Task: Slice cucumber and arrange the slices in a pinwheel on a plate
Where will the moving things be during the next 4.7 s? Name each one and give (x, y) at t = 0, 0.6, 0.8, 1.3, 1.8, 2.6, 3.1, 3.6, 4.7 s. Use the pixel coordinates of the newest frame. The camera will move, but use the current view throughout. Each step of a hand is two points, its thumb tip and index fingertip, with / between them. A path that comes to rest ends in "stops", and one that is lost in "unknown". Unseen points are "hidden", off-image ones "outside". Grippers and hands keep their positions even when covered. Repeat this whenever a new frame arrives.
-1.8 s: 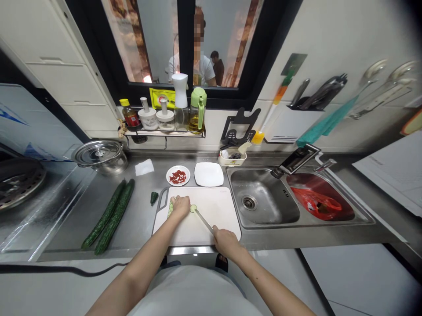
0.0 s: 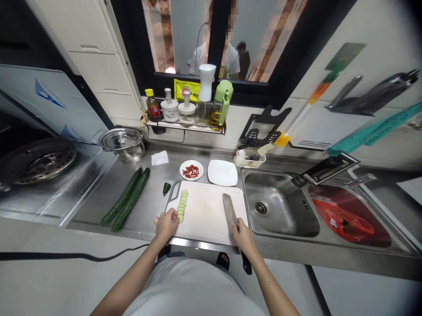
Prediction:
kitchen knife with black handle: (235, 228) (246, 221) stops
white square plate: (222, 173) (222, 173) (222, 173) (222, 173) (224, 173) (219, 190) (211, 204) (210, 205) (209, 209)
left hand: (175, 218)/(177, 218) (186, 209)/(188, 208) (197, 202)/(199, 198) (208, 184)/(207, 179) (210, 182)/(211, 180) (203, 198)/(202, 197) (195, 215)/(194, 214) (194, 217)/(193, 214) (179, 218)/(175, 213)
right hand: (234, 223)/(233, 224) (242, 218)/(246, 214) (241, 217)/(245, 218) (242, 190)/(243, 189) unknown

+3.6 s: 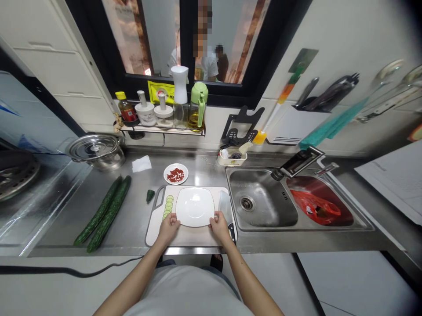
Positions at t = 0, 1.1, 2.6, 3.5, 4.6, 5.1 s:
cucumber slice: (166, 225) (166, 225) (183, 217) (190, 212) (193, 208) (193, 209)
left hand: (180, 222)/(179, 219) (165, 225)/(160, 221) (181, 217)/(178, 217) (190, 208)/(187, 200) (191, 205)/(194, 200) (189, 208)/(192, 207)
right hand: (212, 218)/(212, 214) (214, 221)/(217, 214) (185, 218)/(182, 214) (193, 210)/(192, 213) (197, 209)/(195, 209) (198, 210)/(196, 209)

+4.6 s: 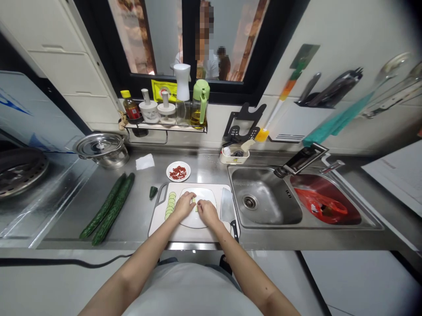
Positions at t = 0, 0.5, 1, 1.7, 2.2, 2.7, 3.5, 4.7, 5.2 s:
cucumber slice: (196, 205) (196, 205) (195, 203) (196, 200) (196, 197) (196, 195) stops
left hand: (194, 202)/(196, 197) (192, 205)/(195, 204) (191, 208)/(196, 206) (190, 208)/(197, 203) (189, 208)/(196, 202) (190, 203)/(197, 198) stops
right hand: (199, 206)/(198, 206) (201, 207)/(199, 206) (198, 209)/(197, 205) (197, 209)/(197, 204) (197, 207)/(197, 201) (197, 203)/(198, 199) (197, 199)/(198, 195) (198, 199)/(199, 199) (199, 198)/(200, 199)

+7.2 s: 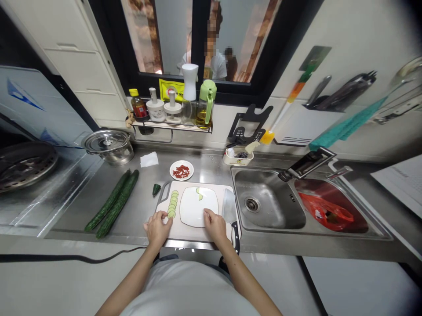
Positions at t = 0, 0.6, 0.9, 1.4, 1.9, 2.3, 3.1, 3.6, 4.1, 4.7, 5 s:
cucumber slice: (171, 215) (175, 209) (187, 200) (194, 200) (195, 197) (195, 199) (194, 194) (199, 196) (199, 194) stops
left hand: (170, 217)/(167, 216) (176, 209)/(172, 211) (187, 201)/(181, 200) (196, 200)/(191, 199) (193, 199)/(189, 199) (192, 194)/(196, 197) (198, 198)/(195, 189) (200, 195)/(195, 193) (196, 195)/(195, 193) stops
right hand: (206, 213)/(204, 211) (207, 209)/(204, 205) (205, 198)/(202, 193) (198, 197)/(195, 194) (200, 195)/(197, 196) (200, 196)/(196, 197) (199, 197)/(199, 200) (203, 193)/(203, 195) stops

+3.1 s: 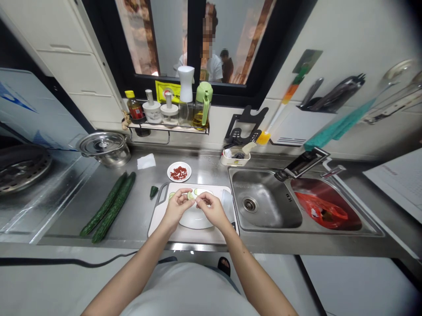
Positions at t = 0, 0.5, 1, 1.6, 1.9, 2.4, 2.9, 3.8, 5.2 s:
left hand: (195, 200)/(192, 191) (197, 197)/(193, 194) (193, 196)/(192, 194) (193, 194)/(192, 194) (193, 194)/(192, 194) (194, 194)/(192, 193) (194, 199)/(198, 196) stops
right hand: (197, 199)/(196, 201) (200, 194)/(201, 196) (202, 193)/(201, 195) (202, 192)/(201, 194) (202, 192)/(201, 193) (201, 192)/(202, 192) (202, 192)/(202, 192) (203, 195)/(202, 195) (200, 199)/(198, 198)

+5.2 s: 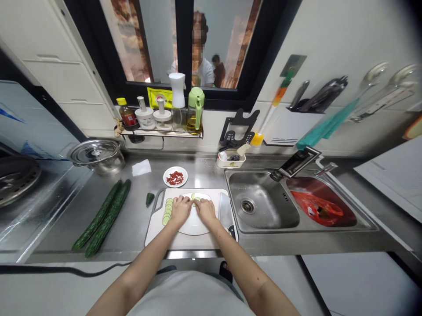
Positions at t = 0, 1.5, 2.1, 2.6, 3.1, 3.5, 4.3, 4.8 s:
cucumber slice: (166, 221) (166, 221) (166, 221) (167, 220) (174, 215) (180, 211) (190, 208) (190, 205)
left hand: (191, 204)/(195, 202) (162, 222)/(158, 220) (165, 222)/(162, 221) (165, 222)/(164, 222) unknown
right hand: (197, 204)/(195, 203) (199, 220)/(196, 220) (200, 220)/(197, 221) (200, 221)/(197, 221) (199, 220)/(196, 219) (196, 211)/(193, 208) (195, 203)/(191, 205) (196, 203)/(192, 204)

